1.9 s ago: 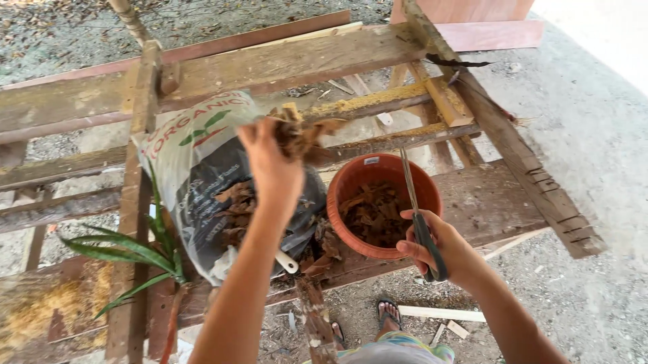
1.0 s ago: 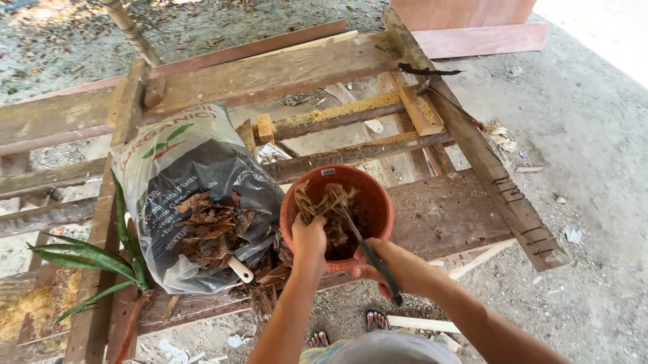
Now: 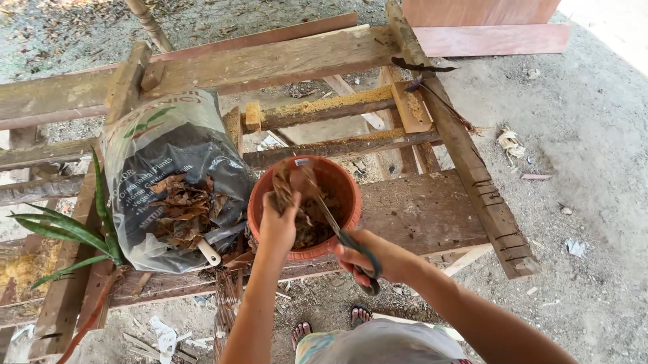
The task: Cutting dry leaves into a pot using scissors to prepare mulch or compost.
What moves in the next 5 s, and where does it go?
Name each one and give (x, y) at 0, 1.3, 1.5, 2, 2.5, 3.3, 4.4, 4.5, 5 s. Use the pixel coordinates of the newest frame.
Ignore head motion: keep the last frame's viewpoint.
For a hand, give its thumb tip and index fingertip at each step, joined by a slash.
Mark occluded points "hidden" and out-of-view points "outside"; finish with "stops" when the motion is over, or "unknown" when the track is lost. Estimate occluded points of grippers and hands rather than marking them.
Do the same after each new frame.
scissors with dark handles: (341, 236) (332, 228) (331, 234) (329, 233) (327, 232) (329, 239) (338, 235) stops
large bunch of dry leaves: (288, 189) (304, 196) (290, 193) (289, 192) (288, 194) (292, 197) (284, 183) (296, 193) (302, 210)
left hand: (302, 193)/(285, 193) (306, 213)/(295, 203) (296, 212)/(292, 207) (301, 204)/(301, 209) (302, 206)/(286, 203) (299, 209)/(293, 209) (281, 199)/(279, 189) (291, 197)/(295, 190) (304, 209)/(306, 208)
right hand: (332, 249)/(338, 260) (319, 223)/(321, 247) (325, 217)/(324, 261) (315, 242)/(324, 255) (314, 245)/(323, 258) (315, 262)/(320, 255) (342, 244)/(333, 256) (340, 248)/(329, 259) (328, 242)/(338, 260)

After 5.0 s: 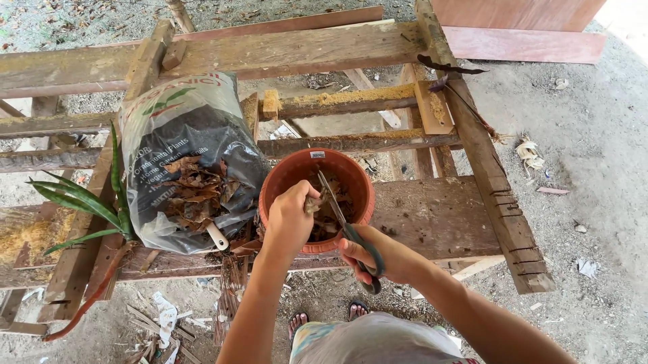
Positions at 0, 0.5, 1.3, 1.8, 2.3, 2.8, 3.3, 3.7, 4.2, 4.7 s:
scissors with dark handles: (346, 227) (353, 233) (341, 228) (340, 244) (339, 226) (342, 242) (340, 227) (339, 228) (346, 225) (342, 231)
large bunch of dry leaves: (312, 203) (290, 181) (290, 190) (290, 186) (294, 202) (297, 187) (300, 203) (304, 202) (295, 196) (298, 183)
left hand: (314, 202)/(316, 201) (294, 181)/(290, 167) (302, 194)/(280, 174) (288, 187)/(276, 183) (312, 197)/(301, 193) (297, 190)/(292, 188) (317, 200)/(313, 194) (315, 204)/(318, 198) (305, 196)/(296, 189) (293, 191)/(303, 193)
right hand: (337, 237)/(346, 256) (353, 233)/(348, 263) (327, 249)/(335, 249) (335, 258)/(337, 275) (327, 238)/(334, 249) (340, 249)/(334, 267) (327, 238)/(336, 253) (323, 241)/(337, 253) (337, 244)/(338, 255) (332, 255)/(337, 254)

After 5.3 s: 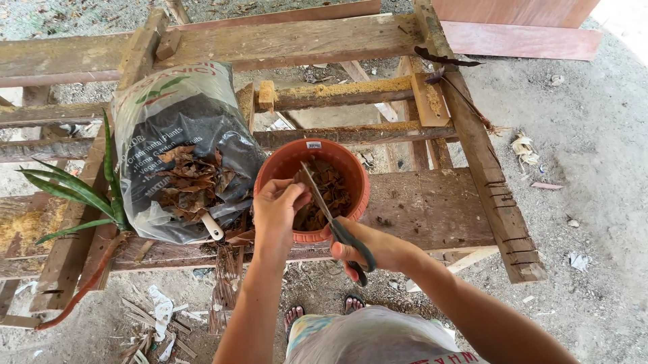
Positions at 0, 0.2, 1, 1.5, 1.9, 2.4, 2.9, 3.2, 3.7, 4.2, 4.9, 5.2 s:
scissors with dark handles: (333, 221) (335, 216) (336, 224) (333, 224) (349, 201) (362, 198) (348, 203) (335, 204) (309, 205) (296, 224) (328, 217) (342, 219)
large bunch of dry leaves: (302, 179) (302, 179) (298, 194) (306, 199) hidden hidden hidden hidden hidden hidden hidden hidden
handful of dry leaves: hidden hidden hidden hidden hidden hidden hidden (185, 175) (185, 175) (191, 187) (267, 141) (292, 164)
left hand: (301, 183)/(298, 182) (303, 181)/(307, 190) (308, 187)/(302, 189) (314, 197)/(309, 199) (311, 205)/(311, 191) (295, 190)/(311, 174) (317, 192)/(322, 181) (302, 188)/(304, 179) (257, 164)/(261, 152) (176, 188)/(190, 173) (273, 146)/(274, 135) (291, 171)/(303, 159)
right hand: (324, 247)/(329, 248) (324, 237)/(330, 240) (324, 242)/(331, 252) (320, 243)/(332, 250) (332, 224)/(339, 222) (342, 219)/(349, 215) (327, 229)/(337, 222) (317, 230)/(326, 219) (291, 233)/(303, 220) (269, 252)/(285, 237) (303, 243)/(319, 228) (316, 248)/(335, 234)

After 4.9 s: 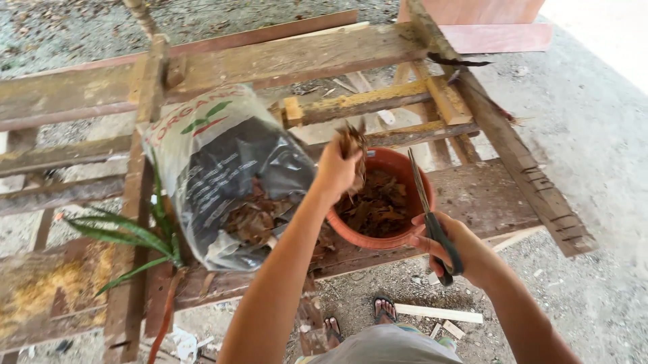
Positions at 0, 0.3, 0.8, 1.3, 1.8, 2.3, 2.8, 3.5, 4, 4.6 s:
scissors with dark handles: (428, 215) (441, 215) (446, 203) (440, 204) (448, 203) (447, 204) (449, 201) (420, 201) (386, 211) (381, 213)
handful of dry leaves: (351, 152) (370, 171) (370, 173) (368, 172) (373, 179) hidden hidden hidden hidden hidden
handful of dry leaves: hidden hidden hidden hidden hidden hidden (271, 206) (271, 206) (255, 211) (291, 168)
left hand: (362, 155)/(358, 145) (371, 178)/(381, 165) (368, 183)/(385, 177) (383, 156)/(365, 163) (368, 184)/(374, 170) (382, 223)/(379, 200) (379, 205)/(382, 184) (289, 205)/(263, 187) (259, 217)/(259, 205) (294, 167)/(300, 156)
right hand: (411, 243)/(416, 228) (427, 246)/(431, 231) (436, 234)/(439, 218) (437, 236)/(436, 218) (437, 234)/(439, 216) (437, 234)/(440, 216) (443, 231)/(444, 212) (414, 234)/(411, 209) (380, 248)/(382, 220) (367, 243)/(375, 219)

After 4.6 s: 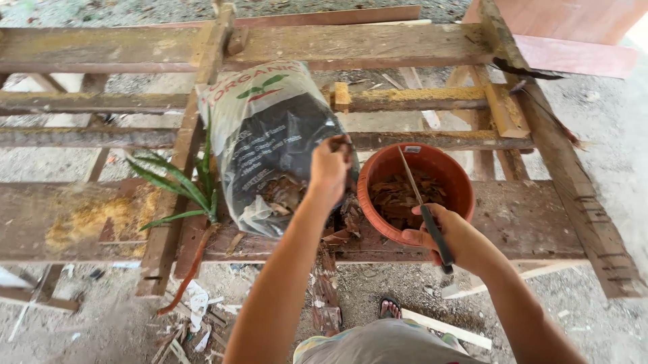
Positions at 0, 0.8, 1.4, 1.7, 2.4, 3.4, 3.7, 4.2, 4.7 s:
scissors with dark handles: (423, 209) (484, 210) (492, 197) (449, 157) (454, 155) (446, 166) (435, 172) (450, 174) (450, 166)
handful of dry leaves: (340, 149) (399, 191) (423, 178) (435, 182) (431, 173) hidden hidden hidden hidden
clump of dry leaf scraps: (342, 226) (342, 226) (342, 226) (342, 226) (342, 226) (342, 226) (342, 226) (344, 221) (361, 164)
left hand: (341, 149)/(349, 140) (394, 213)/(404, 194) (403, 183)/(415, 181) (412, 187)/(427, 180) (428, 189)/(424, 164) (349, 222)/(342, 213) (360, 252)/(358, 212) (343, 225)/(348, 220) (369, 166)/(369, 168)
right hand: (404, 236)/(415, 215) (462, 236)/(469, 216) (476, 223)/(475, 205) (432, 189)/(445, 164) (430, 177)/(435, 161) (434, 194)/(432, 175) (424, 199)/(422, 180) (434, 201)/(435, 182) (424, 185)/(426, 178)

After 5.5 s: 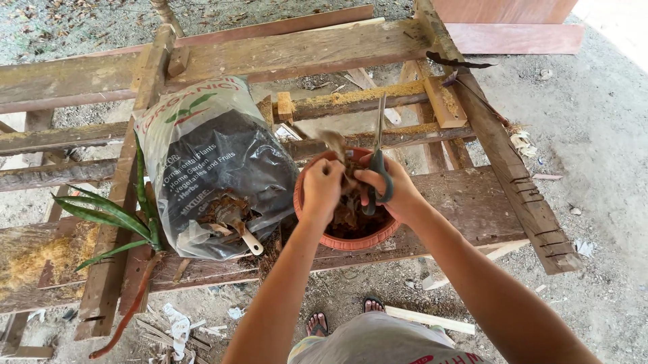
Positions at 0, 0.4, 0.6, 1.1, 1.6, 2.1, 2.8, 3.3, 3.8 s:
scissors with dark handles: (378, 155) (379, 152) (375, 150) (391, 160) (391, 157) (383, 158) (338, 173) (332, 179) (364, 175)
small handful of dry leaves: (226, 210) (226, 210) (226, 210) (226, 210) (226, 210) (226, 210) (226, 210) (233, 204) (231, 152)
left hand: (337, 167)/(341, 177) (351, 170)/(347, 167) (356, 168)/(352, 168) (329, 166)/(322, 163) (343, 182)/(343, 180) (342, 198)/(346, 184) (257, 213)/(225, 196) (244, 204)/(236, 204) (237, 149)/(237, 161)
right hand: (352, 174)/(357, 164) (358, 180)/(361, 163) (357, 179)/(356, 161) (379, 187)/(377, 172) (376, 184)/(377, 170) (367, 183)/(370, 169) (323, 204)/(326, 186) (317, 209)/(321, 192) (342, 198)/(351, 183)

